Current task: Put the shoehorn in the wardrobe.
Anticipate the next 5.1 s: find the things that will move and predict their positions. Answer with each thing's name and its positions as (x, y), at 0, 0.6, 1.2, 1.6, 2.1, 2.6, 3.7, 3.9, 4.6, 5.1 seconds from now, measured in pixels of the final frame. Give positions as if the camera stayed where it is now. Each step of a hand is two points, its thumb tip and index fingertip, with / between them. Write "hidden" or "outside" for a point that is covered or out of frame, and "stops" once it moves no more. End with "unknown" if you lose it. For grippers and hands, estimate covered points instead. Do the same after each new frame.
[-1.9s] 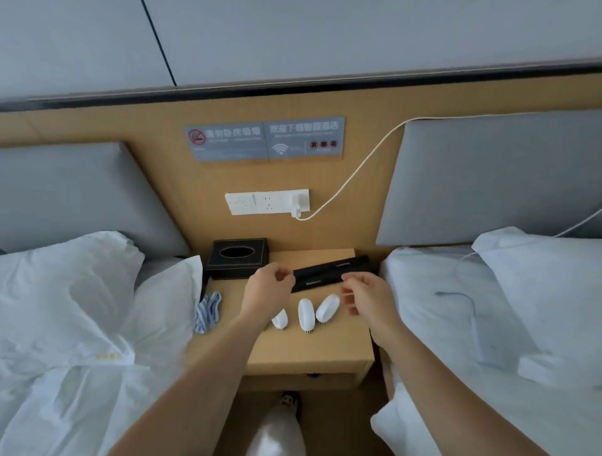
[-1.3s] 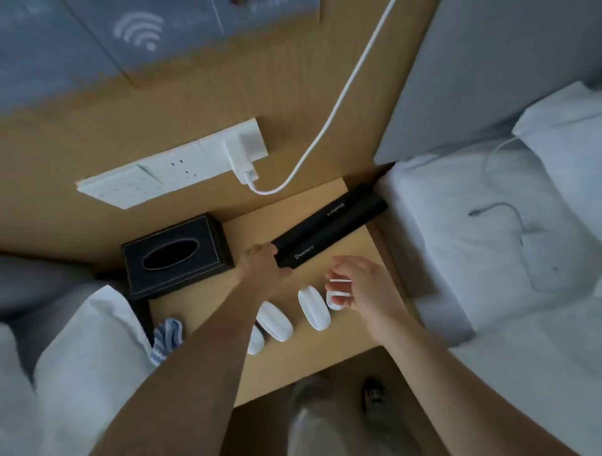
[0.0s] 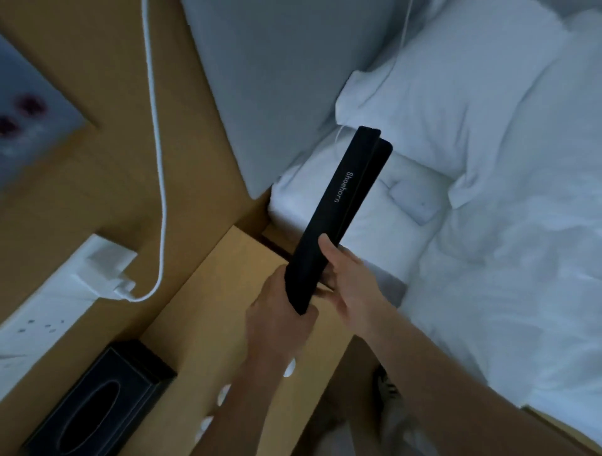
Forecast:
black shoehorn: (332, 214) outside hidden hidden hidden hidden hidden hidden hidden outside
black shoehorn: (348, 214) outside hidden hidden hidden hidden hidden hidden hidden outside

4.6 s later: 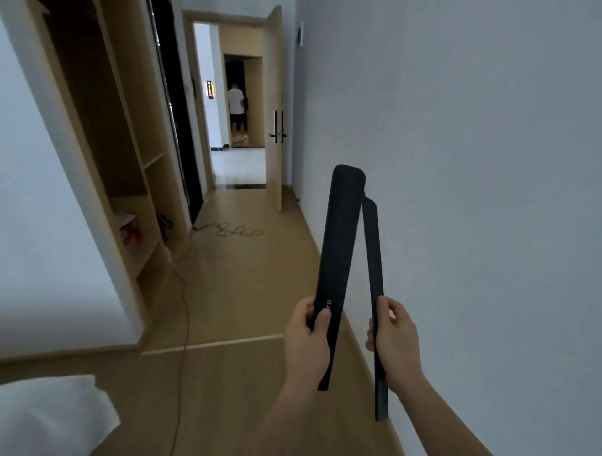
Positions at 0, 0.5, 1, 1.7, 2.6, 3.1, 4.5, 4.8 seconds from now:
black shoehorn: (334, 273) (262, 193) (247, 167) (210, 145) (180, 125) (147, 106) (52, 48) (48, 46)
black shoehorn: (376, 296) (283, 194) (261, 172) (223, 151) (188, 125) (156, 111) (65, 54) (58, 50)
left hand: (326, 309)/(330, 300) (260, 215)/(266, 208) (246, 183)/(246, 178) (212, 154)/(211, 150) (182, 135)/(179, 131) (151, 118)/(150, 114) (56, 59)/(49, 54) (51, 56)/(46, 54)
right hand: (380, 297)/(368, 298) (282, 211)/(281, 207) (264, 183)/(262, 180) (225, 155)/(223, 154) (190, 130)/(189, 132) (158, 118)/(155, 114) (71, 64)/(67, 61) (63, 60)/(61, 57)

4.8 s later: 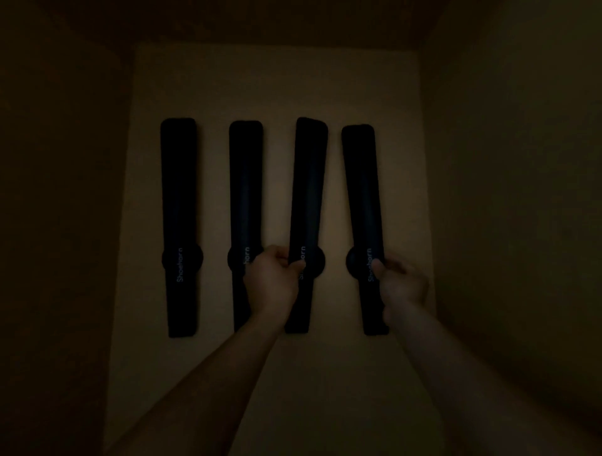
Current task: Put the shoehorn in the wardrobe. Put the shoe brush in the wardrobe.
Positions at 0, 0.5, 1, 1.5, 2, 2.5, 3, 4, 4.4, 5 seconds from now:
black shoehorn: (306, 226) (303, 224) (302, 226) (301, 225) (301, 226) (303, 228) (284, 227) (284, 227) (284, 227) hidden
left hand: (300, 257)/(291, 252) (303, 265)/(285, 256) (292, 280)/(277, 265) (276, 288)/(266, 262) (330, 296)/(311, 243) (318, 295)/(310, 246) (278, 299)/(270, 258) unknown
right hand: (372, 262)/(379, 252) (373, 273)/(382, 268) (363, 280)/(400, 274) (354, 304)/(377, 256) (344, 301)/(380, 258) (351, 304)/(381, 258) (341, 285)/(376, 250) unknown

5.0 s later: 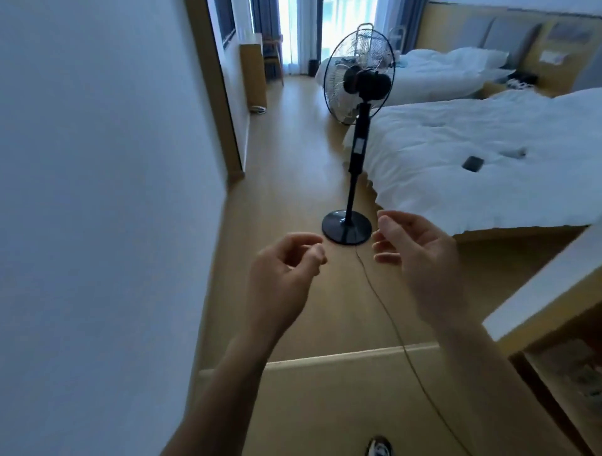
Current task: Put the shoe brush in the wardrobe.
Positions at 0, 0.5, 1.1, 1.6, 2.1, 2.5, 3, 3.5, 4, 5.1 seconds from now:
left hand: (319, 247)/(328, 243) (296, 141)/(302, 137) (243, 88)/(247, 85) (240, 67)/(243, 65) (248, 51)/(251, 49) (249, 39)/(251, 39) (278, 32)/(280, 31) (316, 28)/(318, 27) (346, 22)/(347, 21) (427, 27)/(428, 27)
right hand: (383, 218)/(376, 218) (334, 133)/(332, 128) (271, 89)/(269, 85) (260, 68)/(258, 67) (264, 52)/(262, 51) (260, 40)/(259, 39) (287, 34)/(287, 32) (324, 29)/(324, 28) (352, 24)/(352, 22) (431, 31)/(431, 29)

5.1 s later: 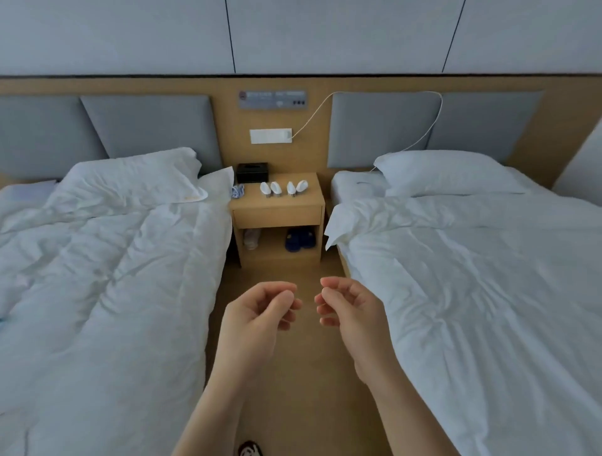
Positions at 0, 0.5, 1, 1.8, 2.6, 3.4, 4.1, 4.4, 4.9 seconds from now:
white oval shoe brush: (265, 189) (265, 189) (265, 189) (265, 189) (267, 188) (279, 143) (345, 97) (392, 116) (492, 238)
white oval shoe brush: (276, 188) (276, 188) (276, 188) (276, 188) (276, 186) (288, 149) (359, 114) (400, 137) (429, 268)
left hand: (288, 293)/(298, 288) (273, 162)/(278, 160) (285, 125)/(289, 124) (261, 138)/(265, 138) (270, 182)/(268, 187) (279, 138)/(280, 140) (342, 94)/(343, 98) (389, 115)/(389, 119) (461, 218)/(478, 238)
right hand: (323, 290)/(317, 283) (298, 166)/(294, 160) (305, 125)/(303, 123) (281, 136)/(280, 137) (276, 184)/(276, 183) (287, 143)/(287, 146) (352, 115)/(354, 106) (388, 138)/(395, 125) (411, 263)/(423, 227)

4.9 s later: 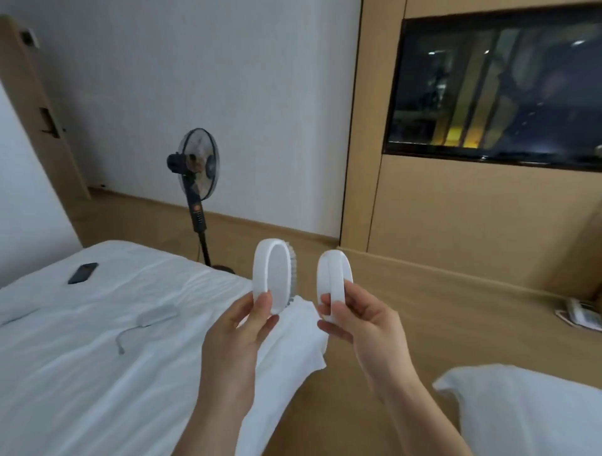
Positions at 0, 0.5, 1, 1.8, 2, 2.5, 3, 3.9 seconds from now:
white oval shoe brush: (274, 275) (315, 168) (342, 155) (329, 144) (317, 132) (281, 131) (256, 131) (184, 125)
white oval shoe brush: (334, 284) (350, 173) (369, 159) (342, 143) (328, 132) (289, 131) (262, 134) (185, 129)
left hand: (273, 292)/(269, 288) (316, 177)/(317, 176) (342, 158)/(343, 167) (331, 145)/(332, 148) (318, 134)/(318, 136) (282, 133)/(282, 136) (257, 134)/(258, 134) (186, 127)/(186, 128)
right hand: (333, 302)/(326, 286) (348, 186)/(341, 174) (367, 166)/(366, 157) (342, 147)/(341, 143) (329, 135)/(328, 133) (291, 133)/(289, 131) (264, 134)/(262, 133) (188, 129)/(185, 129)

